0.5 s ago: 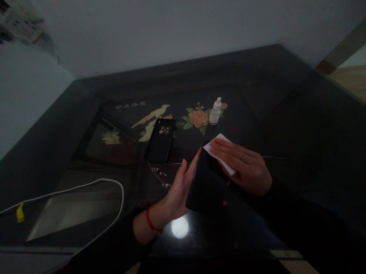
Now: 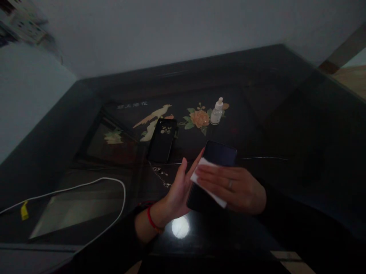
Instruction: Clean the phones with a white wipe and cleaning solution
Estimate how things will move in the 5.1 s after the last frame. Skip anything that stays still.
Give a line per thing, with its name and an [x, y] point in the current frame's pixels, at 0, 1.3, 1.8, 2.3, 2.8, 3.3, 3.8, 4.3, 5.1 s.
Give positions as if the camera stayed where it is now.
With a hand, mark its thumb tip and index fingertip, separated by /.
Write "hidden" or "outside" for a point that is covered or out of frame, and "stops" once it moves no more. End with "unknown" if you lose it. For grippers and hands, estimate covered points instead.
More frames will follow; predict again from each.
dark blue smartphone: [212, 177] [204, 178] [201, 173] [201, 172] [195, 168] [198, 168] [198, 167] [202, 168] [205, 175]
white folded wipe: [209, 181] [220, 161] [218, 162] [219, 157] [215, 160] [208, 175] [209, 178] [207, 177] [221, 147]
left hand: [187, 157]/[206, 151] [181, 156]/[202, 150] [177, 154]/[196, 146] [176, 152]/[196, 144] [171, 147]/[194, 141] [173, 146]/[197, 142] [172, 146]/[195, 141] [176, 147]/[199, 142] [181, 152]/[203, 147]
right hand: [214, 189]/[199, 180] [216, 179]/[206, 168] [214, 180]/[204, 169] [216, 176]/[205, 162] [213, 185]/[202, 167] [209, 197]/[197, 180] [213, 201]/[198, 181] [212, 201]/[197, 181] [219, 164]/[208, 150]

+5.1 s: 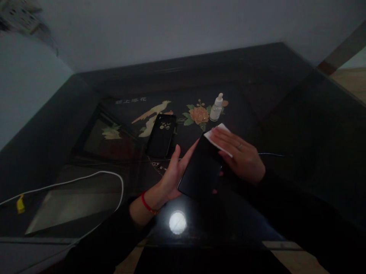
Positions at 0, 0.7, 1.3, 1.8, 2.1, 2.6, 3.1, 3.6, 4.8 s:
dark blue smartphone: [202, 167] [207, 173] [206, 159] [189, 154] [194, 156] [190, 163] [205, 170] [206, 173] [193, 161]
white folded wipe: [219, 139] [211, 150] [192, 190] [220, 166] [207, 183] [204, 172] [230, 132] [218, 138] [215, 156]
left hand: [179, 145]/[201, 141] [181, 146]/[205, 142] [177, 142]/[200, 137] [172, 142]/[190, 135] [179, 144]/[197, 140] [184, 151]/[206, 156] [195, 155]/[202, 141] [196, 157]/[204, 144] [173, 144]/[189, 137]
right hand: [216, 156]/[206, 142] [210, 169]/[198, 153] [197, 207]/[184, 187] [226, 187]/[208, 172] [221, 208]/[197, 183] [213, 197]/[192, 173] [236, 136]/[223, 125] [213, 155]/[203, 141] [214, 170]/[204, 158]

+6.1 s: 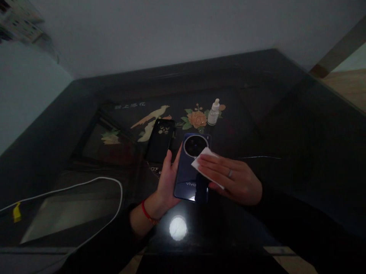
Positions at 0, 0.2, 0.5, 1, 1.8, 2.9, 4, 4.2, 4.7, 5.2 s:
dark blue smartphone: [192, 167] [192, 165] [193, 165] [201, 171] [203, 170] [196, 166] [190, 166] [191, 162] [192, 162] [195, 161]
white folded wipe: [208, 166] [201, 180] [207, 174] [203, 172] [192, 208] [195, 195] [204, 172] [199, 190] [200, 194] [196, 200]
left hand: [172, 151]/[187, 144] [173, 149]/[189, 143] [173, 150]/[187, 143] [179, 153]/[195, 147] [177, 151]/[196, 145] [172, 149]/[191, 144] [169, 148]/[189, 142] [168, 146]/[190, 140] stops
right hand: [208, 186]/[198, 170] [203, 203]/[193, 183] [207, 196]/[197, 176] [209, 182]/[193, 170] [199, 213]/[184, 204] [201, 205]/[186, 197] [207, 189]/[193, 178] [206, 201]/[190, 191] [209, 201]/[193, 192] [206, 203]/[190, 195]

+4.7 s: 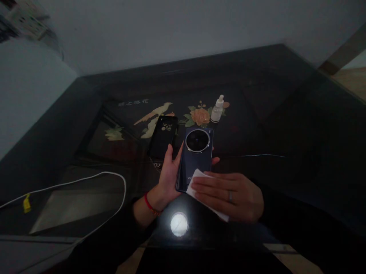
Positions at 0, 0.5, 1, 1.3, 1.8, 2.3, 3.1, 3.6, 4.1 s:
dark blue smartphone: [196, 161] [198, 160] [204, 165] [207, 167] [209, 176] [209, 174] [201, 168] [198, 165] [206, 177]
white folded wipe: [205, 193] [201, 199] [205, 173] [201, 181] [212, 165] [234, 147] [237, 142] [222, 152] [216, 150]
left hand: [173, 144]/[195, 138] [176, 144]/[196, 138] [180, 148]/[197, 142] [183, 148]/[201, 143] [184, 151]/[205, 145] [185, 151]/[205, 143] [177, 148]/[193, 141] [174, 146]/[190, 139] [186, 153]/[202, 146]
right hand: [214, 201]/[197, 191] [211, 202]/[194, 193] [207, 191]/[191, 181] [207, 193]/[191, 184] [219, 175]/[203, 163] [232, 160]/[222, 144] [233, 157]/[223, 142] [220, 167]/[209, 153] [218, 163]/[206, 150]

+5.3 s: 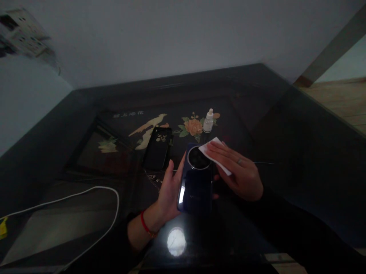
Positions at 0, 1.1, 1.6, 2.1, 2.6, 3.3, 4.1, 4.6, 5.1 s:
dark blue smartphone: [197, 178] [197, 178] [194, 176] [196, 178] [202, 186] [201, 188] [202, 189] [194, 175] [192, 175]
white folded wipe: [216, 155] [205, 163] [210, 162] [231, 143] [213, 159] [205, 164] [216, 157] [201, 177] [206, 171]
left hand: [175, 159]/[190, 152] [174, 160]/[190, 152] [172, 158]/[187, 151] [174, 159]/[189, 150] [180, 166]/[196, 154] [181, 164]/[197, 156] [178, 162]/[198, 154] [173, 158]/[189, 153] [170, 158]/[185, 152]
right hand: [215, 169]/[202, 154] [210, 177]/[196, 164] [211, 177]/[198, 165] [236, 145]/[227, 135] [218, 171]/[204, 160] [211, 176]/[198, 166] [218, 166]/[204, 158] [205, 186]/[194, 177] [208, 181]/[198, 173]

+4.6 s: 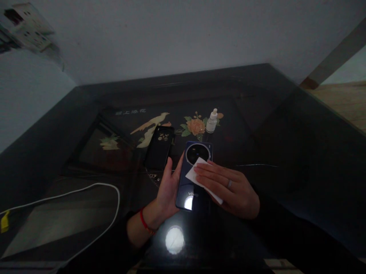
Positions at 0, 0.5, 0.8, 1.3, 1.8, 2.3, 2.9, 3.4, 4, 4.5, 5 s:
dark blue smartphone: [195, 176] [193, 176] [197, 182] [197, 178] [199, 181] [194, 176] [184, 167] [201, 164] [204, 167] [213, 160] [204, 164]
white folded wipe: [203, 179] [208, 172] [227, 148] [207, 168] [216, 154] [202, 175] [223, 151] [227, 150] stops
black phone case: [160, 148] [160, 148] [160, 148] [160, 148] [160, 148] [160, 148] [160, 148] [160, 148] [163, 148] [191, 163] [192, 167]
left hand: [174, 158]/[190, 153] [171, 158]/[187, 152] [175, 159]/[192, 154] [175, 158]/[191, 152] [178, 160]/[195, 151] [173, 157]/[189, 151] [176, 155]/[183, 147] [195, 163]/[189, 137] [153, 147]/[157, 143] [190, 163]/[187, 148] [190, 166]/[194, 157]
right hand: [206, 188]/[196, 178] [209, 183]/[200, 174] [228, 158]/[215, 147] [212, 179]/[199, 166] [214, 171]/[202, 159] [210, 185]/[195, 173] [213, 157]/[212, 148] [202, 160]/[200, 171] [207, 161]/[207, 172] [216, 155]/[219, 164] [210, 161]/[213, 166]

